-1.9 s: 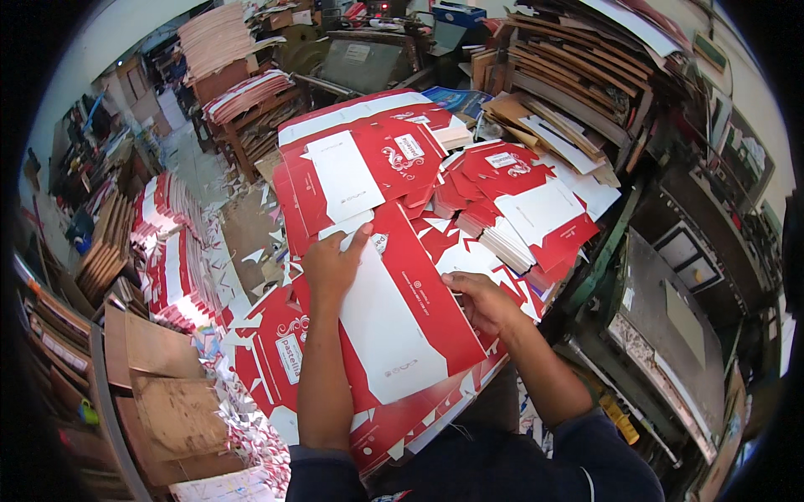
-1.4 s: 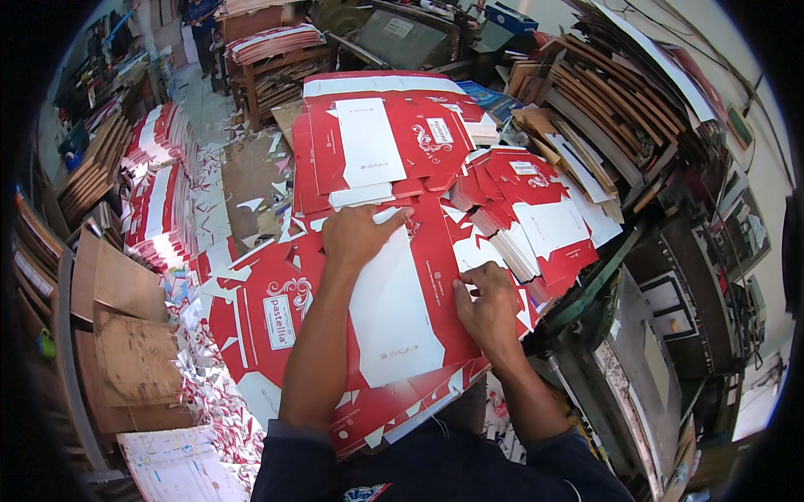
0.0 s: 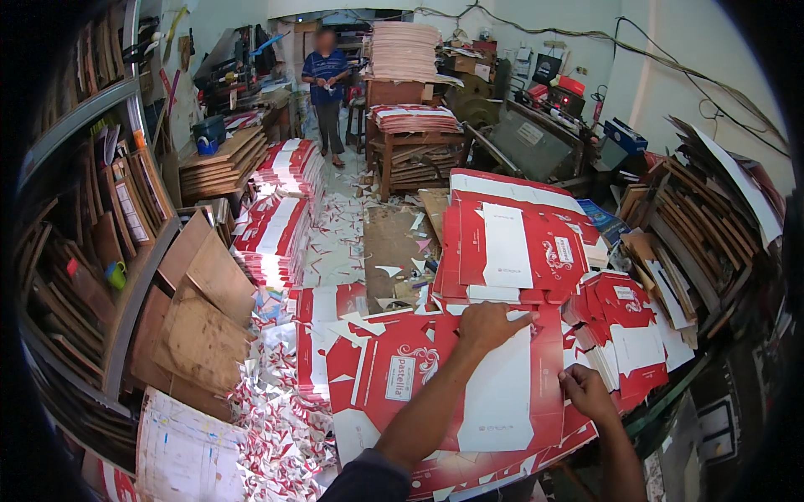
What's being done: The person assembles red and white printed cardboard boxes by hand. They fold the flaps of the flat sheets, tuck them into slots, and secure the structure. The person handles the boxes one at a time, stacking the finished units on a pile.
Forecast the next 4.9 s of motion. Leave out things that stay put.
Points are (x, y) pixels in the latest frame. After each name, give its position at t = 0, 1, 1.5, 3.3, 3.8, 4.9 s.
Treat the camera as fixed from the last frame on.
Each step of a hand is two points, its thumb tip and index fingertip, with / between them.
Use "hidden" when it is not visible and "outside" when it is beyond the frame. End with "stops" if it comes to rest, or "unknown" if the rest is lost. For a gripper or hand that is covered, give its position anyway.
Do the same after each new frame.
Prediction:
left hand: (536, 319)/(498, 323) (526, 319)/(499, 310) (523, 311)/(492, 308) stops
right hand: (562, 375)/(563, 386) (569, 348)/(558, 353) (562, 362)/(560, 362) (560, 362)/(558, 371) (560, 363)/(543, 361) (617, 372)/(608, 374)

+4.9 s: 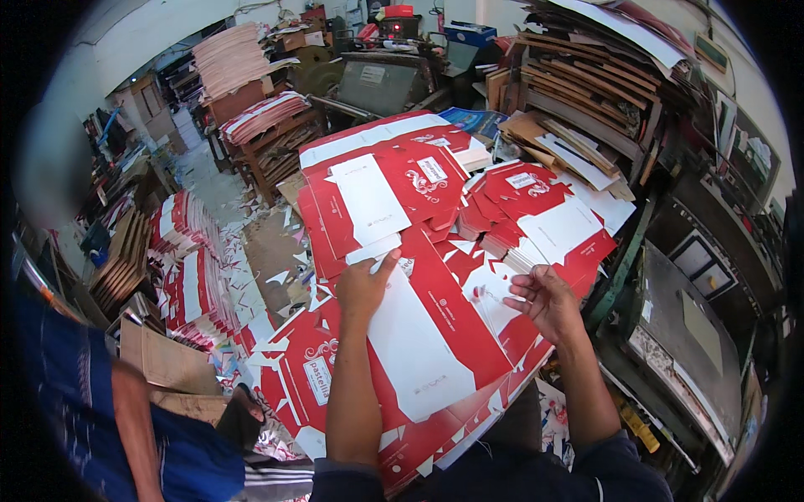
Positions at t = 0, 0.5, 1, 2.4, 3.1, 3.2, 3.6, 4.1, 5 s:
stack of red and white die-cut box sheets: (400, 336) (401, 331) (404, 339) (408, 327) (400, 342) (400, 340) (403, 341) (408, 338) (384, 344)
left hand: (398, 252)/(382, 261) (398, 252)/(382, 259) (409, 257)/(387, 268) (380, 244)/(373, 265) (371, 247)/(368, 277) (367, 245)/(365, 277) (383, 253)/(371, 277) (386, 249)/(371, 275) (361, 249)/(362, 265)
right hand: (541, 271)/(531, 277) (391, 424)/(364, 409) (473, 308)/(477, 302) (449, 293)/(452, 304) (451, 291)/(437, 296) (449, 291)/(433, 294) (452, 286)/(444, 295) (480, 296)/(453, 313) (473, 314)/(467, 327)

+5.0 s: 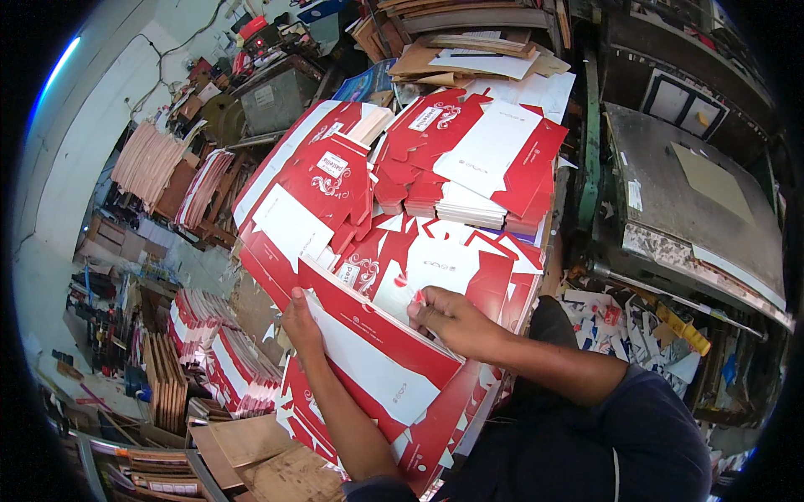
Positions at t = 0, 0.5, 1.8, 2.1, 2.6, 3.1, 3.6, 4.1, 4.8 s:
stack of red and white die-cut box sheets: (364, 358) (366, 357) (371, 353) (370, 351) (374, 350) (374, 344) (374, 344) (338, 376) (259, 362)
small bunch of cardboard offcuts: (404, 286) (467, 312) hidden hidden hidden hidden hidden hidden hidden
left hand: (293, 290)/(312, 295) (296, 287)/(313, 303) (326, 277)/(327, 288) (325, 276)/(329, 286) (318, 277)/(327, 291) (324, 274)/(334, 297) (319, 276)/(331, 293) (257, 291)/(249, 309) (172, 339)/(168, 363)
right hand: (408, 309)/(413, 321) (463, 330)/(471, 338) (408, 311)/(404, 284) (409, 303)/(411, 284) (402, 279)/(414, 280) (403, 278)/(415, 283) (407, 268)/(412, 274) (420, 331)/(418, 310) (371, 309)/(360, 286)

